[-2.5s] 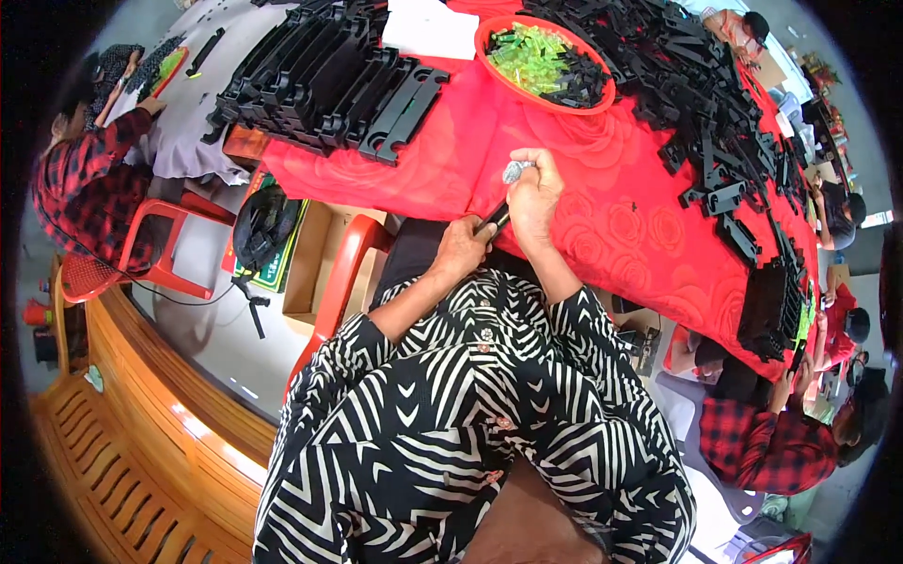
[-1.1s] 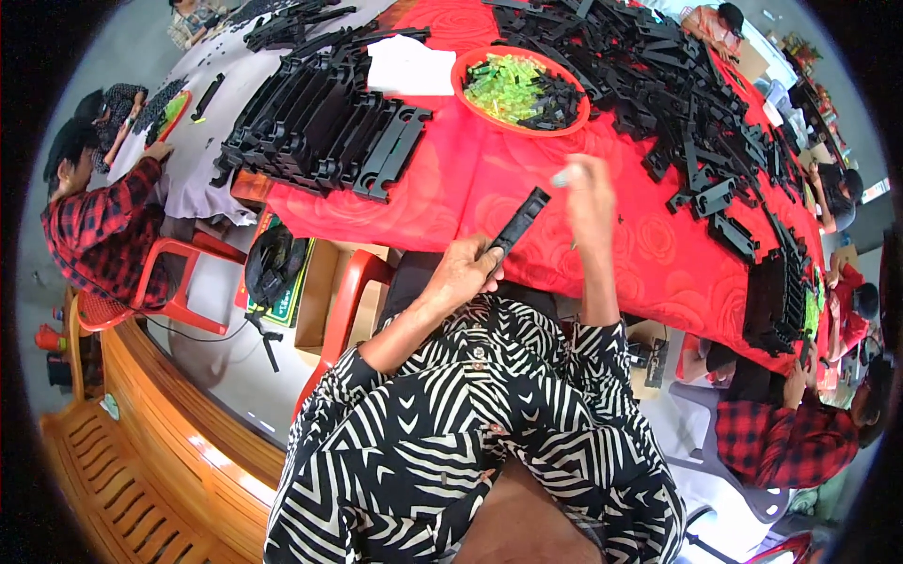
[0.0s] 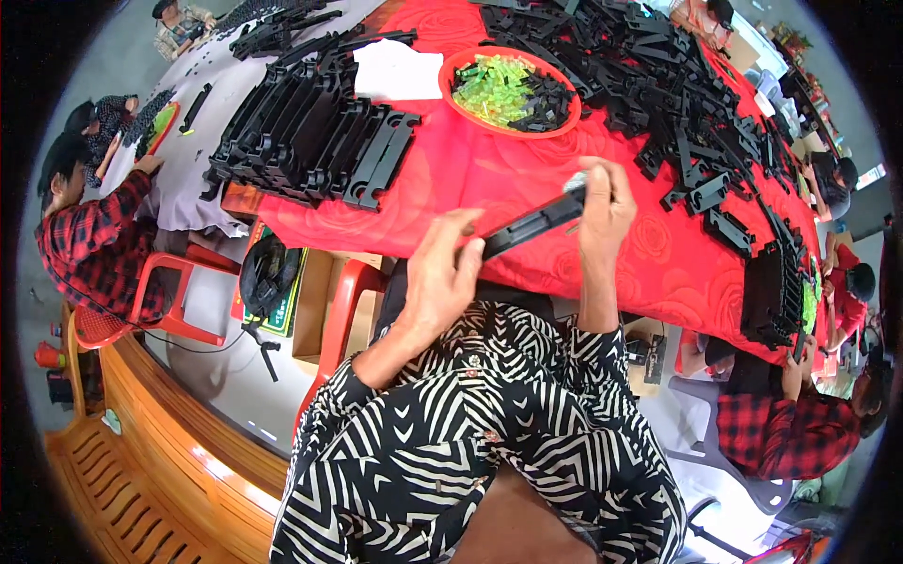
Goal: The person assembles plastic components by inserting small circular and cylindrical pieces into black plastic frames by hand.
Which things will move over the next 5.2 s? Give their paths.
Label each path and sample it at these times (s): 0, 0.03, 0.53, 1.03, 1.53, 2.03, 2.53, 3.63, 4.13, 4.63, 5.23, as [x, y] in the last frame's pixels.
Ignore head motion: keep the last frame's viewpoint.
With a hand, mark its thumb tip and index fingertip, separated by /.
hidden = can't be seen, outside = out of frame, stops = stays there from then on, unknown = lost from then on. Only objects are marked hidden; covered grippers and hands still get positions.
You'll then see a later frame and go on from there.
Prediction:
long black plastic frame: [531, 226] [532, 223] [532, 216] [518, 224] [522, 219] [528, 247] [526, 221] [345, 146] stops
thin metal rod tool: [573, 230] [578, 229] [582, 229] [572, 233] [563, 237] [555, 242] hidden [557, 239] [557, 238] [570, 232] [568, 240]
left hand: [479, 245]/[481, 220] [470, 238]/[468, 215] [489, 257]/[483, 236] [482, 254]/[480, 233] [489, 257]/[486, 233] [497, 256]/[485, 235] [506, 272]/[484, 237] [358, 172]/[347, 168] [349, 172]/[341, 163] [346, 174]/[336, 162] [430, 196]/[410, 221]
right hand: [592, 167]/[581, 164] [606, 166]/[593, 162] [626, 172]/[612, 164] [593, 186]/[586, 173] [609, 179]/[597, 168] [563, 173]/[556, 174] [575, 166]/[572, 160] [567, 173]/[560, 168] [565, 171]/[559, 169] [577, 167]/[571, 164] [573, 172]/[567, 171]

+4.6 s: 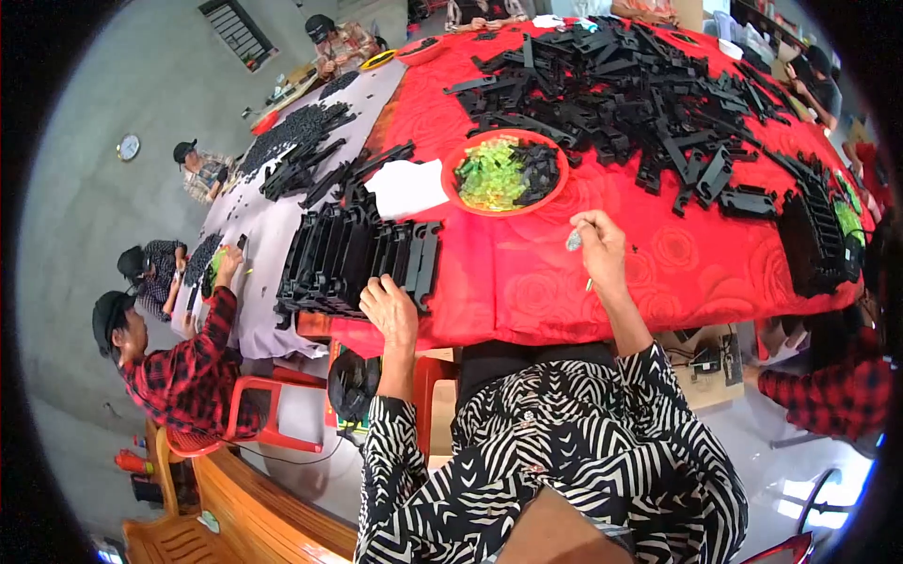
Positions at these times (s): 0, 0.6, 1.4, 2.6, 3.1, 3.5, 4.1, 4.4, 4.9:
thin metal rod tool: [588, 283] [592, 290] [629, 230] hidden [610, 243] stops
small green cylindrical vial: hidden hidden hidden hidden [472, 273] [480, 287] stops
left hand: [399, 288]/[387, 281] [467, 292]/[457, 316] [513, 313]/[506, 332] [510, 303]/[502, 324] [460, 284]/[467, 277] [480, 297]/[485, 294] [484, 299]/[486, 295] stops
right hand: [579, 223]/[573, 223] [580, 227]/[574, 228] [579, 240]/[593, 239] [490, 167]/[490, 164] [475, 258]/[470, 255] [483, 276]/[478, 270] [476, 290]/[474, 275] [300, 116]/[277, 11] [336, 158]/[302, 85]

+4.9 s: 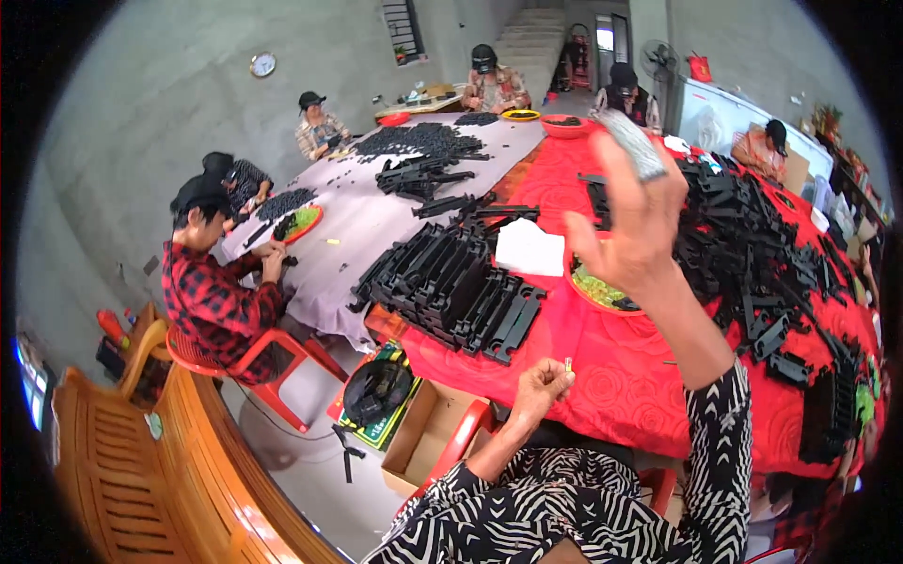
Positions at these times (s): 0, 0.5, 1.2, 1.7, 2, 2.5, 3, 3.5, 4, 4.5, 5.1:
small green cylindrical vial: [569, 364] [580, 372] [599, 396] [601, 393] [603, 398] [589, 378] [589, 383] [618, 432] [612, 432] [609, 431] [606, 399]
left hand: [570, 376]/[568, 375] [580, 385]/[583, 363] [609, 406]/[604, 388] [606, 406]/[605, 385] [606, 413]/[612, 385] [590, 396]/[592, 365] [593, 393]/[592, 370] [616, 441]/[623, 427] [613, 439]/[615, 428] [611, 438]/[613, 428] [611, 409]/[605, 397]
right hand: [575, 209]/[601, 146] [593, 392]/[595, 378] [569, 409]/[573, 400] [588, 400]/[582, 399] [595, 394]/[591, 392] [629, 230]/[673, 173] [610, 361]/[609, 349] [599, 373]/[597, 365] [677, 315]/[678, 310] [688, 305]/[696, 289] [692, 299]/[699, 281]

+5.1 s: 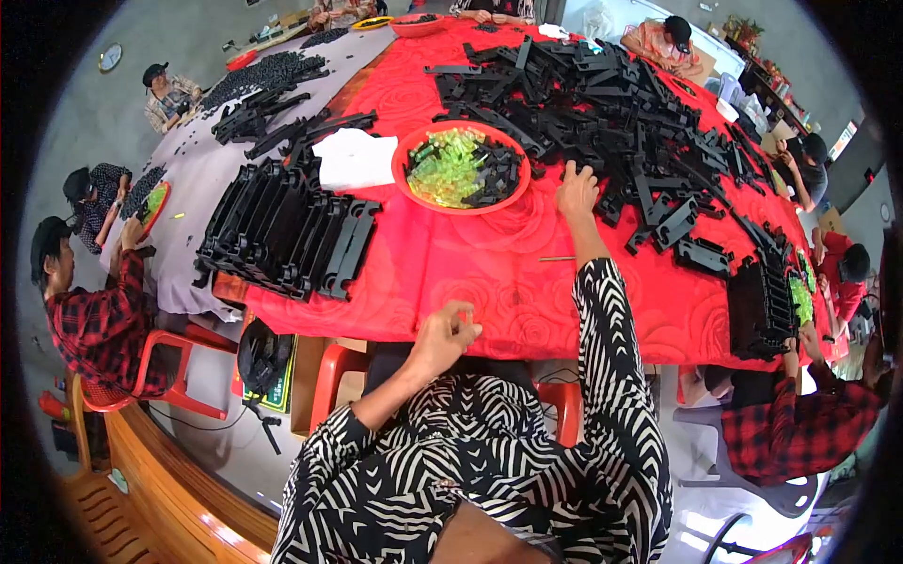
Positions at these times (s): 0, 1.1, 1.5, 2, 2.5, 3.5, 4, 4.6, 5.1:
small green cylindrical vial: [470, 316] [453, 279] [452, 282] [452, 282] [452, 282] [461, 266] [434, 280] [426, 293] [418, 295]
long black plastic frame: hidden [539, 169] [377, 258] [372, 270] [364, 266] [408, 286] [429, 276] [431, 283] [425, 285]
left hand: [478, 326]/[470, 312] [450, 293]/[453, 290] [388, 284]/[398, 273] [358, 289]/[373, 270] [349, 288]/[360, 267] [390, 313]/[410, 293] [423, 314]/[426, 296] [415, 315]/[429, 297] [411, 312]/[423, 298]
right hand: [566, 181]/[572, 160] [576, 224]/[576, 221] [417, 335]/[421, 320] [414, 364]/[413, 346] [442, 326]/[442, 313] [466, 257]/[471, 243] [442, 274]/[445, 262] [434, 279]/[438, 270] [428, 288]/[432, 274]

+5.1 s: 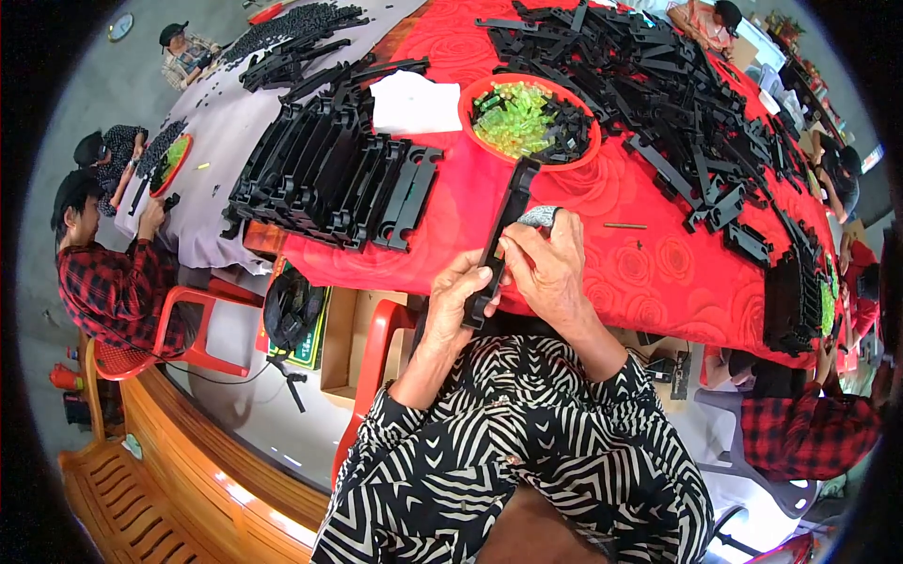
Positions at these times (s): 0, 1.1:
right hand: [510, 243]/[516, 229] [510, 271]/[502, 244]

